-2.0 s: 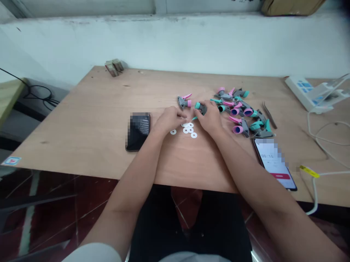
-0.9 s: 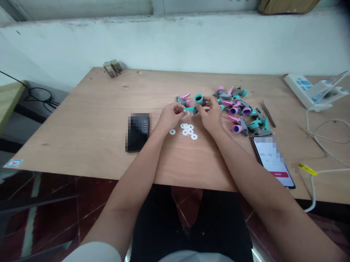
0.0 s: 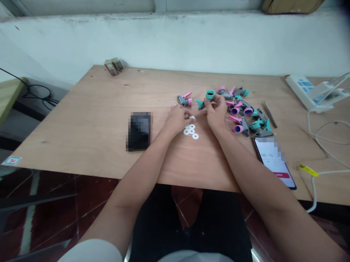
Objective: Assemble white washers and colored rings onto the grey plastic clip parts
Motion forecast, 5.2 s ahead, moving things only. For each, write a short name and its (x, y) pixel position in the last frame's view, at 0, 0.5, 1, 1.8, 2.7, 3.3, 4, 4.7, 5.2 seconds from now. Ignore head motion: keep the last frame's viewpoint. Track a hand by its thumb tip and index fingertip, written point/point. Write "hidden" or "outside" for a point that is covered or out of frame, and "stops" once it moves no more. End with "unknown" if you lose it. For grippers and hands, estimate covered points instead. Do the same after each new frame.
grey spray head with teal ring: (208, 100) (197, 110) (197, 108) (197, 108) (197, 107) (202, 105) (207, 106) stops
white washer: (192, 117) (193, 112) (195, 106) (194, 105) (193, 105) (184, 110) (184, 110) (186, 116) (190, 112)
left hand: (194, 119)/(193, 118) (195, 103)/(195, 102) (194, 103)/(196, 99) (194, 109)/(196, 101) (190, 108)/(192, 107) (181, 108)/(183, 100) (176, 109)/(176, 105) (177, 108)/(178, 104) (185, 105)/(186, 102)
right hand: (205, 98)/(208, 97) (192, 113)/(191, 108) (193, 113)/(192, 107) (193, 113)/(192, 105) (193, 111)/(190, 104) (199, 108)/(197, 101) (186, 116)/(181, 112) (185, 117)/(187, 115) (189, 111)/(191, 111)

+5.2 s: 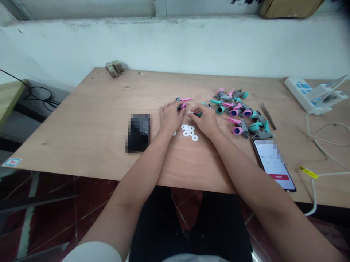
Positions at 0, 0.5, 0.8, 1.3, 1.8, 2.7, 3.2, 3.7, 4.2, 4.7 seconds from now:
grey spray head with pink ring: (181, 104) (191, 106) (192, 108) (194, 106) (192, 108) (183, 105) (179, 107) (179, 102) stops
grey spray head with teal ring: (220, 109) (220, 109) (220, 109) (220, 109) (220, 109) (220, 109) (217, 106) (214, 102) (211, 99) (209, 99)
white washer: (190, 114) (193, 104) (192, 108) (193, 106) (192, 107) (184, 104) (179, 109) (178, 107) (178, 107) hidden
white washer: hidden hidden hidden hidden hidden hidden hidden hidden (190, 123) (182, 107)
left hand: (185, 107)/(186, 104) (188, 107)/(192, 102) (190, 107)/(193, 103) (192, 108)/(194, 103) (192, 109)/(196, 104) (184, 104)/(188, 100) (183, 110)/(187, 105) (195, 130)/(196, 129) (192, 126)/(191, 125) (189, 107)/(188, 106)
right hand: (188, 113)/(191, 113) (194, 105)/(190, 102) (193, 106)/(190, 104) (192, 105)/(189, 104) (192, 107)/(189, 106) (195, 105)/(194, 102) (216, 107)/(212, 102) (217, 107)/(209, 104) (212, 105)/(205, 101) (213, 105)/(207, 104)

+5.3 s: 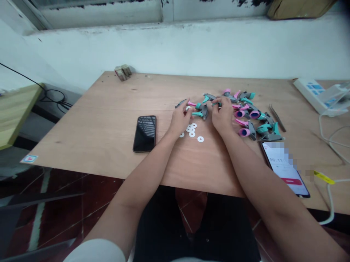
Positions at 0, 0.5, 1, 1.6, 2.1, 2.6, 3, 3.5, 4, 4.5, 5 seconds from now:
grey spray head with teal ring: (211, 100) (199, 117) (205, 102) (198, 105) (198, 105) (199, 106) (197, 107) (197, 106) (196, 107) (188, 105) (196, 109)
grey spray head with pink ring: (254, 113) (254, 113) (254, 113) (254, 113) (254, 113) (254, 113) (254, 113) (254, 113) (254, 113) (254, 113) (208, 106)
white washer: (188, 108) (177, 98) (196, 106) (198, 108) (197, 107) (197, 107) (196, 108) (195, 107) (195, 108) (187, 107) hidden
left hand: (194, 106)/(193, 100) (180, 95)/(182, 100) (195, 104)/(196, 103) (197, 106)/(197, 105) (198, 108)/(198, 104) (195, 108)/(196, 105) (194, 108)/(196, 106) (197, 108)/(193, 106) (196, 108)/(194, 105) (187, 108)/(186, 105) (182, 103)/(180, 106)
right hand: (216, 106)/(211, 104) (205, 113)/(202, 116) (203, 110)/(202, 98) (195, 112)/(193, 102) (195, 111)/(193, 102) (195, 112)/(192, 103) (195, 112)/(192, 103) (195, 112)/(191, 103) (195, 113)/(189, 103) (214, 105)/(224, 93) (210, 111)/(205, 101)

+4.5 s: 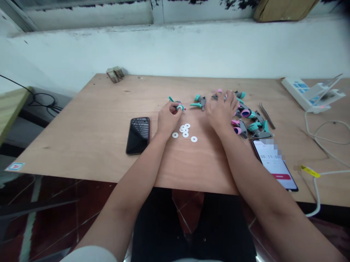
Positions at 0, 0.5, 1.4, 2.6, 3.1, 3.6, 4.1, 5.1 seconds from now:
grey spray head with teal ring: (178, 106) (185, 110) stops
grey spray head with pink ring: (245, 112) (201, 107) (200, 103) (193, 105) (192, 106) (191, 107) (203, 105) (205, 112)
grey spray head with pink ring: (233, 112) (233, 112) (233, 112) (233, 112) (233, 112) (233, 112) (233, 112) (227, 102)
white washer: hidden hidden (184, 124) (190, 106) (190, 105) (190, 107) hidden hidden
left hand: (180, 109)/(179, 106) (175, 104)/(173, 107) (190, 127)/(188, 124) (189, 103)/(188, 102) (190, 106)/(188, 106) (189, 109)/(189, 109) (189, 108)/(186, 108) (187, 129)/(184, 126)
right hand: (207, 105)/(216, 93) (203, 111)/(198, 102) (197, 106)/(196, 99) (190, 110)/(188, 101) (190, 111)/(188, 103) (189, 111)/(186, 104) (201, 107)/(199, 102) (223, 99)/(226, 96)

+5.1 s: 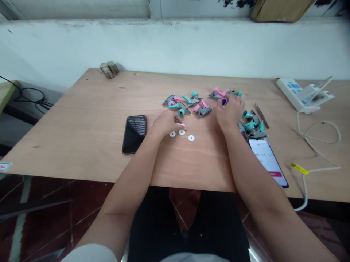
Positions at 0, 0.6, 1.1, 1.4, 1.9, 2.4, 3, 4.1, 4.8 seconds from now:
grey spray head with pink ring: (225, 102) (202, 104) (195, 110) (194, 110) (195, 109) (192, 109) (193, 109) (195, 113) (190, 103)
white washer: (182, 125) (188, 118) (194, 111) (193, 110) (194, 110) (192, 107) (192, 107) (192, 113) hidden
left hand: (185, 128)/(182, 124) (187, 106)/(188, 105) (194, 108)/(193, 107) (193, 108)/(190, 103) (192, 109)/(191, 105) (190, 109)/(191, 104) (192, 108)/(192, 104) (173, 95)/(173, 104) (179, 122)/(177, 122)
right hand: (221, 98)/(223, 96) (194, 107)/(199, 100) (187, 113)/(190, 108) (187, 113)/(190, 108) (187, 113)/(192, 107) (190, 110)/(189, 105) (194, 107)/(189, 105) (193, 112)/(193, 113) (208, 112)/(217, 107)

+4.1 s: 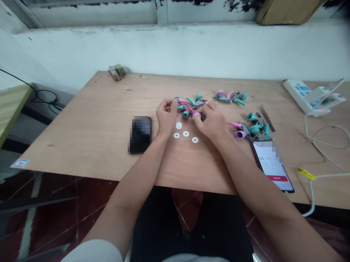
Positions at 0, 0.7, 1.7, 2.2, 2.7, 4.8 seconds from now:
grey spray head with pink ring: (199, 115) (194, 105) stops
grey spray head with pink ring: (242, 132) hidden (203, 114) (202, 114) (203, 113) (188, 96)
white washer: (179, 127) (179, 127) (190, 108) (199, 115) (199, 114) hidden
left hand: (178, 97)/(177, 106) (183, 123)/(181, 123) (192, 105)/(190, 104) (199, 113)/(200, 109) (197, 115)/(198, 112) (182, 121)/(179, 122)
right hand: (196, 114)/(197, 115) (212, 113)/(221, 109) (197, 109)/(198, 111) (199, 102)/(198, 110) (202, 101)/(199, 107) (221, 109)/(223, 102)

